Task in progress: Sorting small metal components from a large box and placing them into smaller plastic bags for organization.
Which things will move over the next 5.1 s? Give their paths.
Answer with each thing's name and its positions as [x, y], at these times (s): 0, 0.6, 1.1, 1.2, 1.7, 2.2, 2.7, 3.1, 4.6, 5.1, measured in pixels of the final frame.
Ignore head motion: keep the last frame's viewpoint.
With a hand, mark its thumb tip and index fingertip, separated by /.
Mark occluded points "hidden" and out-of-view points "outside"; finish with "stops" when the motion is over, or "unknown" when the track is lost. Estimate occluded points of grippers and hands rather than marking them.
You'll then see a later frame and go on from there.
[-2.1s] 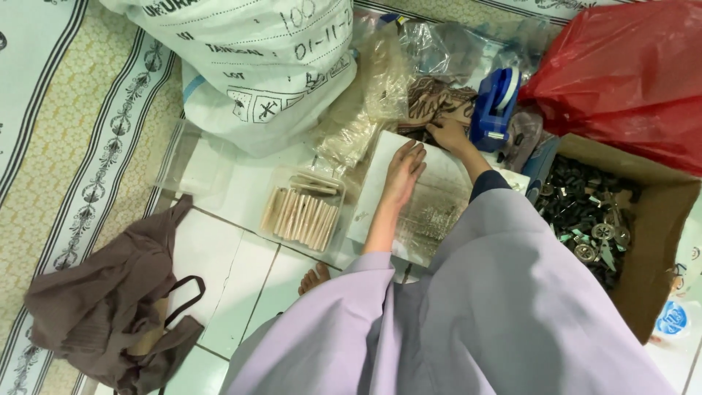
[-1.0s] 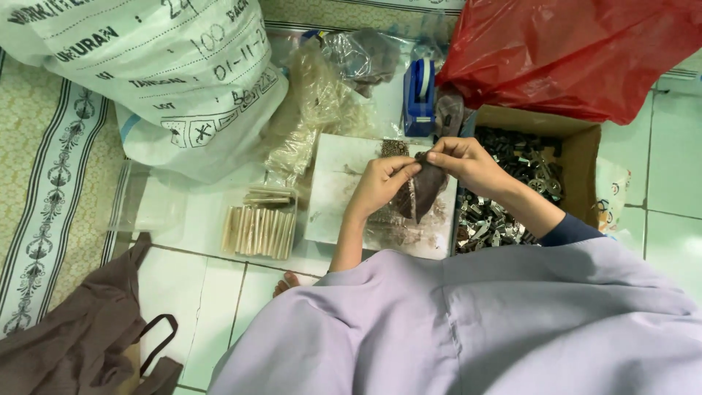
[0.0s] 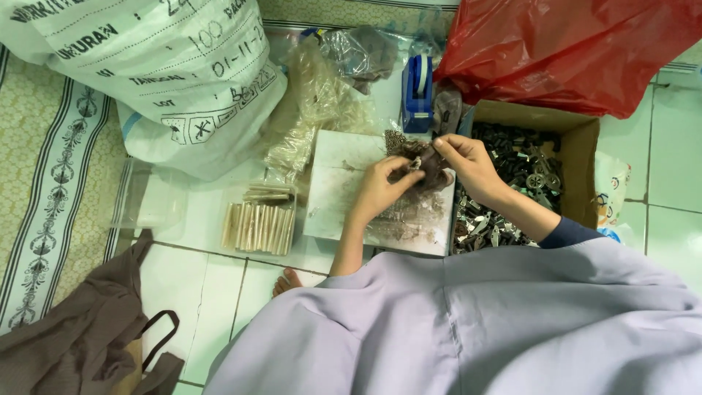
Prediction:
brown patterned cloth rag: [426, 167] [402, 178] [397, 181] [400, 183] [400, 174] [398, 180] [386, 176] [399, 175] [401, 166] [401, 172]
left hand: [425, 175]/[414, 170] [381, 149]/[389, 156] [396, 167]/[392, 156] [404, 170]/[401, 159] [394, 167]/[411, 182] [404, 167]/[409, 170] [372, 143]/[387, 138] [408, 170]/[408, 166] [412, 171]/[416, 169] [383, 159]/[393, 167]
right hand: [436, 140]/[425, 154] [504, 104]/[435, 114] [510, 111]/[435, 117] [509, 113]/[435, 116] [483, 132]/[414, 130] [501, 119]/[430, 118] [488, 128]/[419, 125] [483, 132]/[414, 131] [472, 148]/[400, 167] [460, 151]/[393, 173]

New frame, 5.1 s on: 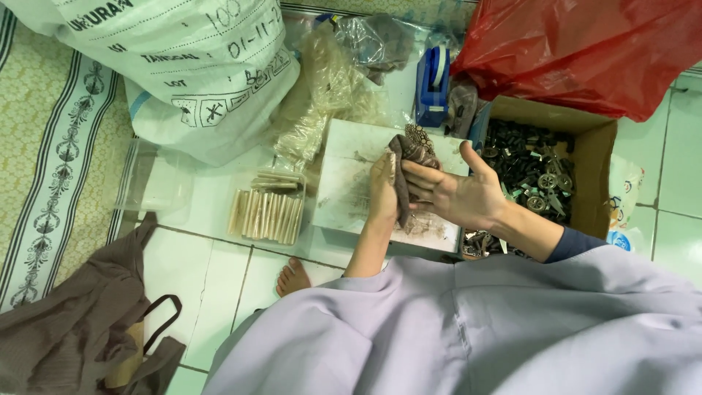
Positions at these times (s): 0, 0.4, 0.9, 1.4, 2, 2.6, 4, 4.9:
brown patterned cloth rag: [409, 165] [408, 163] [396, 174] [420, 184] [409, 175] [413, 175] [448, 147] [458, 151]
left hand: [392, 150]/[402, 159] [407, 155]/[414, 163] [390, 150]/[406, 146] [410, 158]/[434, 160] [380, 146]/[406, 150] [406, 157]/[423, 170] [331, 157]/[393, 113] [363, 189]/[390, 123]
right hand: [472, 145]/[402, 165] [475, 140]/[407, 159] [468, 136]/[408, 159] [421, 158]/[418, 146] [488, 96]/[455, 100] [477, 114]/[421, 117] [443, 153]/[446, 162] [438, 148]/[434, 154]

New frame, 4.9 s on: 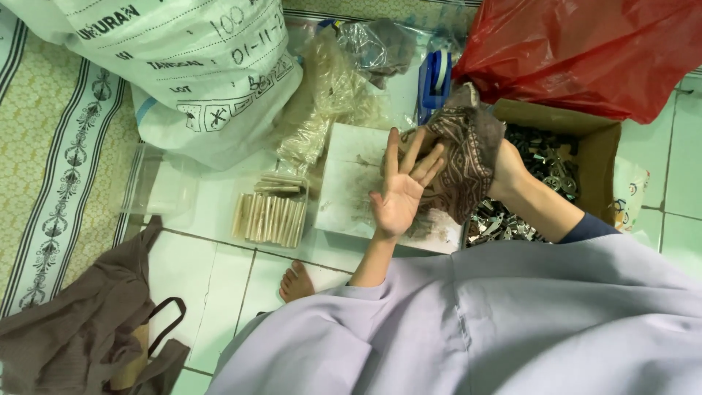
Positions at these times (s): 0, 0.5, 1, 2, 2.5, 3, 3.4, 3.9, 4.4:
brown patterned cloth rag: [463, 156] [445, 166] [444, 166] [440, 162] [457, 147] [435, 178] [447, 172] [434, 162] [447, 157]
left hand: [368, 194]/[394, 128] [372, 193]/[406, 134] [377, 194]/[413, 137] [381, 182]/[441, 148] [373, 174]/[439, 142] [372, 199]/[398, 133] [367, 190]/[408, 132] [376, 178]/[439, 161] [384, 174]/[447, 157]
right hand: [442, 152]/[438, 159] [438, 151]/[443, 166] [447, 138]/[433, 162] [447, 139]/[455, 163] [441, 143]/[434, 163] [433, 168]/[451, 199] [446, 141]/[443, 176] [431, 150]/[446, 170] [455, 135]/[467, 152]

